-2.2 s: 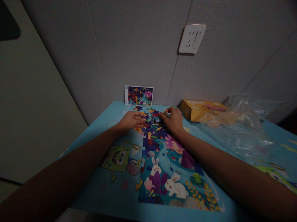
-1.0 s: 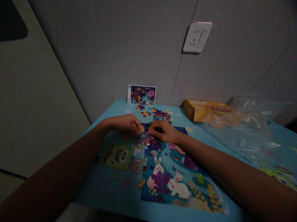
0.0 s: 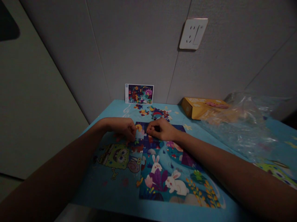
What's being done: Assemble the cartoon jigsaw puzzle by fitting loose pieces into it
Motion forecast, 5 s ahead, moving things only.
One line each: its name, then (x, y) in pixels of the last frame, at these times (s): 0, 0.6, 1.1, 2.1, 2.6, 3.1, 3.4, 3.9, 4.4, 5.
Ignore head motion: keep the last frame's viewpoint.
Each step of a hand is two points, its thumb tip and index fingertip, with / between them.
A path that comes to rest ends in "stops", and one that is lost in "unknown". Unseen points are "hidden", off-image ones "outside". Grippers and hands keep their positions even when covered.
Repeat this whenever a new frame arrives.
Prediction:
red and purple fox-face puzzle piece: (136, 147) (136, 146) (137, 139) (140, 135) (140, 135) (141, 134) (140, 133) (142, 132) (131, 114) hidden
left hand: (135, 142)/(130, 142) (137, 141)/(131, 141) (138, 134)/(132, 134) (137, 139)/(129, 135) (137, 138)/(134, 130) (135, 141)/(135, 130) (137, 140)/(136, 129) (136, 137)/(135, 128) (128, 112)/(128, 112) (142, 119)/(142, 115)
right hand: (149, 133)/(148, 135) (150, 134)/(142, 137) (151, 136)/(147, 138) (153, 134)/(145, 136) (152, 134)/(147, 137) (153, 132)/(144, 130) (151, 132)/(145, 131) (146, 143)/(145, 129) (156, 117)/(157, 118) (156, 117)/(158, 113)

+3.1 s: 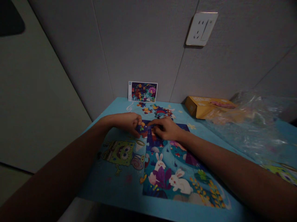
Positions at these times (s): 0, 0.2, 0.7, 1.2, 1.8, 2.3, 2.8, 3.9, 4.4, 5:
red and purple fox-face puzzle piece: (144, 132) (143, 131) (145, 130) (134, 111) hidden hidden hidden (136, 111) stops
dark puzzle piece with orange patch: (142, 105) (142, 105) (142, 105) (142, 105) (142, 105) (142, 104) (141, 103) (138, 140) (137, 144) (137, 146)
left hand: (138, 138)/(138, 128) (140, 137)/(139, 127) (139, 134)/(139, 126) (131, 110)/(131, 109) (145, 117)/(145, 113) (143, 105)/(135, 104) (143, 106)/(139, 104) (143, 137)/(142, 136) (143, 142)/(143, 137) (143, 144)/(144, 147)
right hand: (156, 130)/(148, 128) (155, 130)/(148, 129) (149, 141)/(149, 127) (159, 115)/(161, 116) (159, 116)/(162, 111) (161, 116)/(162, 111) (161, 116)/(162, 111) (148, 130)/(149, 133) (149, 130)/(150, 134) (152, 128)/(152, 132)

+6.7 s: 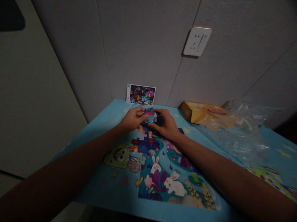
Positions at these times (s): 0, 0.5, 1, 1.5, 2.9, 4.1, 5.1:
light blue puzzle piece with red stripe: (150, 115) (147, 112) (134, 112) hidden hidden (123, 111) (123, 111)
left hand: (152, 116)/(147, 116) (146, 109)/(143, 108) (132, 110)/(129, 115) (138, 110)/(136, 102) (146, 115)/(149, 109) (149, 124)/(155, 116) (141, 110)/(144, 106)
right hand: (148, 124)/(152, 111) (152, 121)/(153, 114) (155, 117)/(157, 113) (153, 118)/(156, 111) (157, 115)/(157, 116) (154, 118)/(156, 115) (167, 113)/(167, 110)

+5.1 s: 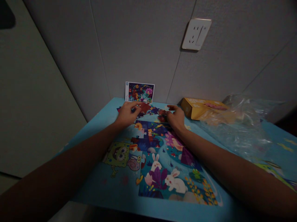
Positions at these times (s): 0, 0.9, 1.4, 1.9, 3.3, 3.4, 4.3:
reddish-brown puzzle piece: (144, 108) (137, 103) (136, 103) (138, 113) (150, 120) (149, 122) (123, 144)
left hand: (140, 108)/(143, 104) (133, 104)/(134, 103) (132, 102)/(133, 99) (139, 111)/(139, 100) (147, 120)/(151, 112) (147, 120)/(151, 115) (125, 141)/(121, 138)
right hand: (167, 110)/(167, 107) (162, 115)/(162, 110) (160, 116)/(155, 111) (156, 115)/(155, 107) (152, 116)/(152, 111) (151, 117)/(152, 112) (152, 116)/(150, 118)

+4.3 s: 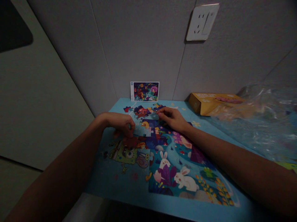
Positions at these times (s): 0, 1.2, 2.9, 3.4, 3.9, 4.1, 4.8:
left hand: (133, 139)/(129, 137) (134, 139)/(132, 135) (146, 118)/(135, 120) (146, 114)/(135, 118) unknown

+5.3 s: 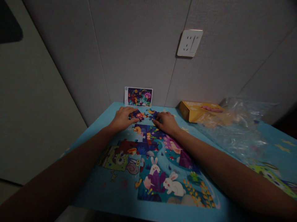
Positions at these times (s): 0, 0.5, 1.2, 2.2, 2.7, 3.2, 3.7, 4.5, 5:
dark blue patterned puzzle piece: (154, 115) (156, 116) (157, 117) (153, 120) (148, 123) (148, 123) stops
left hand: (139, 119)/(138, 110) (139, 115)/(138, 106) (139, 116)/(142, 113) (142, 123)/(147, 110) (144, 124)/(148, 116) (142, 127)/(148, 116) (144, 122)/(147, 109) (143, 121)/(145, 119) (143, 123)/(147, 119)
right hand: (154, 121)/(157, 121) (157, 119)/(158, 113) (157, 120)/(158, 115) (156, 115)/(157, 113) (152, 122)/(150, 119) (153, 123)/(150, 118) (150, 125)/(152, 123) (147, 129)/(150, 126) (147, 127)/(154, 131)

